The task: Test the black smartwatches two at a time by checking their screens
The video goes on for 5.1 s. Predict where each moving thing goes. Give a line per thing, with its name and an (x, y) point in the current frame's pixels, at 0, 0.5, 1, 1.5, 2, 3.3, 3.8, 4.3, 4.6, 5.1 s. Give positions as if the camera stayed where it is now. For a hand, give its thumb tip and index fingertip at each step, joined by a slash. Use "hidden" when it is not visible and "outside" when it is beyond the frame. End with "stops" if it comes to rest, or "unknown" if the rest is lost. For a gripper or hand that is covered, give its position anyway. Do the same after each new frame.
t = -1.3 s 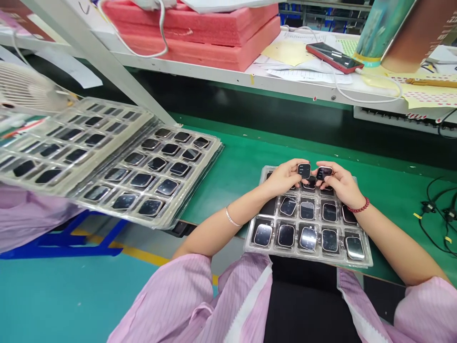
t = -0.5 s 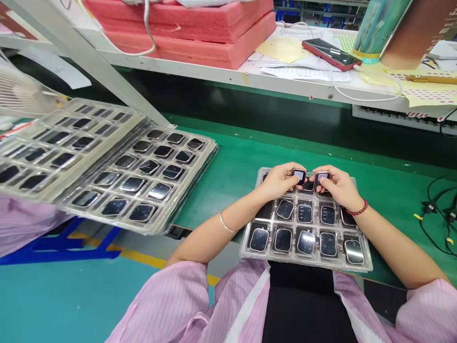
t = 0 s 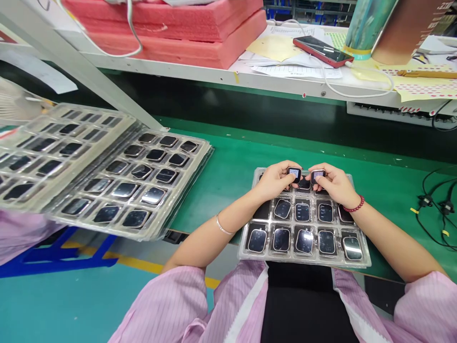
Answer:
left hand: (299, 177)/(301, 170) (296, 177)/(301, 171) (298, 168)/(300, 168) (294, 173)/(299, 165) (297, 180)/(299, 161) (296, 173)/(300, 169) unknown

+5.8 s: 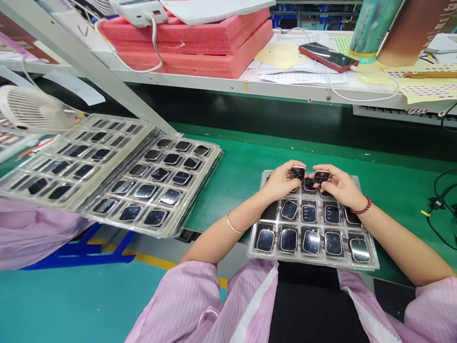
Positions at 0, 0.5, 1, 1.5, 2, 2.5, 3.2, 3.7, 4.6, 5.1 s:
left hand: (301, 183)/(305, 169) (302, 182)/(305, 168) (302, 181)/(306, 168) (298, 184)/(305, 165) (299, 183)/(306, 167) (302, 182)/(307, 167) (305, 180)/(305, 167) (304, 180)/(305, 167) (309, 182)/(305, 174) (309, 174)/(305, 177)
right hand: (319, 185)/(313, 170) (320, 183)/(314, 170) (320, 184)/(314, 169) (320, 187)/(314, 169) (320, 187)/(313, 169) (317, 184)/(313, 171) (318, 185)/(312, 171) (320, 187)/(312, 171) (318, 183)/(311, 174) (317, 181)/(312, 181)

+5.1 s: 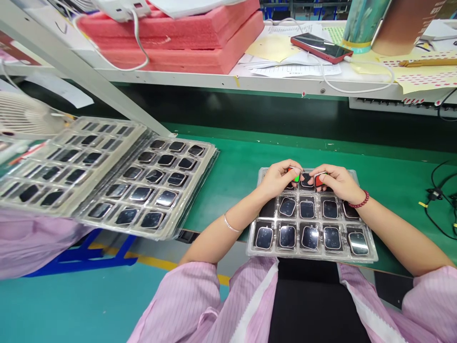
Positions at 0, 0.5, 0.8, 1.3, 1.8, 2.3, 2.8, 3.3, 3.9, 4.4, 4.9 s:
black smartwatch: (295, 175) (296, 171) (296, 170) (299, 170) (300, 175) (296, 171) (295, 170) (295, 165) (296, 160) (299, 170) (299, 171)
black smartwatch: (321, 179) (321, 174) (320, 172) (321, 174) (325, 176) (320, 173) (318, 172) (321, 167) (325, 159) (322, 172) (322, 173)
left hand: (305, 170)/(302, 172) (301, 177)/(304, 165) (301, 179)/(304, 163) (302, 177)/(306, 161) (304, 173)/(309, 169) (300, 178)/(304, 164) (300, 179)/(303, 164) (302, 178)/(301, 156) (295, 162)/(301, 159) (301, 178)/(306, 163) (300, 178)/(307, 164)
right hand: (314, 176)/(309, 177) (314, 178)/(311, 170) (315, 182)/(311, 166) (314, 181)/(311, 171) (316, 178)/(316, 176) (316, 180)/(311, 167) (316, 181)/(309, 166) (313, 179)/(314, 156) (330, 160)/(318, 161) (315, 181)/(314, 168) (316, 181)/(314, 171)

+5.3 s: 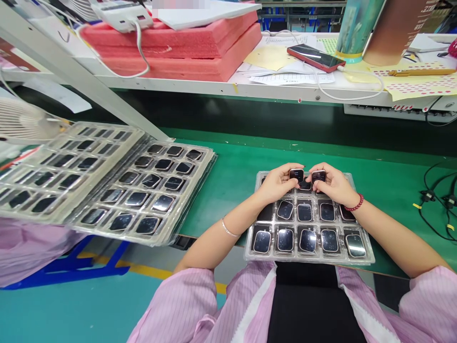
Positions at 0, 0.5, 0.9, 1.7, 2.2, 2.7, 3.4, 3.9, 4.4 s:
black smartwatch: (296, 175) (295, 175) (294, 177) (293, 172) (351, 341) (300, 172) (299, 177) (272, 209) (285, 183)
black smartwatch: (318, 177) (317, 177) (317, 179) (318, 178) (316, 173) outside (322, 183) (376, 209) (371, 198)
left hand: (298, 183)/(304, 169) (300, 181)/(302, 171) (300, 180)/(302, 172) (293, 186)/(297, 166) outside (301, 186)/(302, 165) (301, 184)/(305, 172) (272, 202)/(281, 171) (282, 196)/(289, 165)
right hand: (313, 185)/(311, 174) (312, 183)/(309, 174) (311, 182)/(308, 175) (314, 189)/(309, 175) (321, 167)/(309, 160) unknown

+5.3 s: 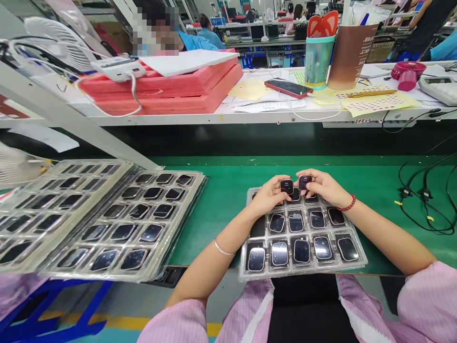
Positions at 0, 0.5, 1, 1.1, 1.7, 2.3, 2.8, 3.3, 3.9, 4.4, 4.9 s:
black smartwatch: (286, 187) (285, 186) (282, 184) (279, 185) (280, 185) (283, 180) (286, 186) (288, 187) (288, 188) (282, 187) (255, 222)
black smartwatch: (305, 182) (306, 187) (308, 196) (299, 188) (301, 188) (299, 183) (298, 187) (298, 187) (297, 188) (299, 188) (330, 193)
left hand: (290, 197)/(290, 180) (287, 197)/(290, 178) (286, 192)/(287, 176) (285, 186)/(285, 177) (284, 192)/(285, 181) (285, 185)/(285, 170) (289, 191)/(288, 173) (290, 192)/(289, 176) (290, 192)/(289, 178) (287, 193)/(288, 179) (261, 215)/(261, 216)

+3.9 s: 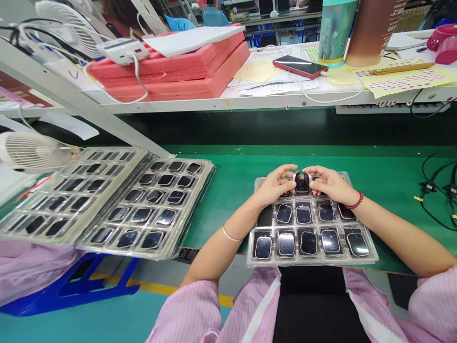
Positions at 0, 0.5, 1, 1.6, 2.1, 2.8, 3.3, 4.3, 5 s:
black smartwatch: (297, 179) (290, 178) (262, 212) (263, 223) hidden hidden hidden hidden hidden
black smartwatch: (306, 179) (309, 179) (342, 184) hidden hidden hidden (337, 165) stops
black smartwatch: (284, 214) (284, 214) (284, 214) (288, 189) (278, 193) (298, 175) (297, 173) (296, 179) (295, 178)
black smartwatch: (303, 214) (303, 214) (303, 214) (315, 187) (316, 182) (318, 174) (316, 174) (317, 180) (315, 180)
clear plastic tray of smartwatches: (306, 219) (306, 219) (306, 219) (306, 219) (303, 212) (306, 195) stops
left hand: (299, 183)/(298, 169) (295, 184)/(296, 169) (268, 205)/(268, 206) (293, 196)/(293, 191) (288, 195)/(286, 189) (298, 173)/(301, 165) (298, 182)/(302, 166) (301, 181)/(301, 174) (304, 180)/(301, 174)
right hand: (307, 185)/(302, 173) (308, 188)/(301, 175) (341, 176)/(339, 175) (309, 191)/(318, 186) (308, 183)/(309, 179) (321, 176)/(313, 168) (314, 179)/(307, 167) (310, 183)/(307, 178) (313, 182)/(305, 177)

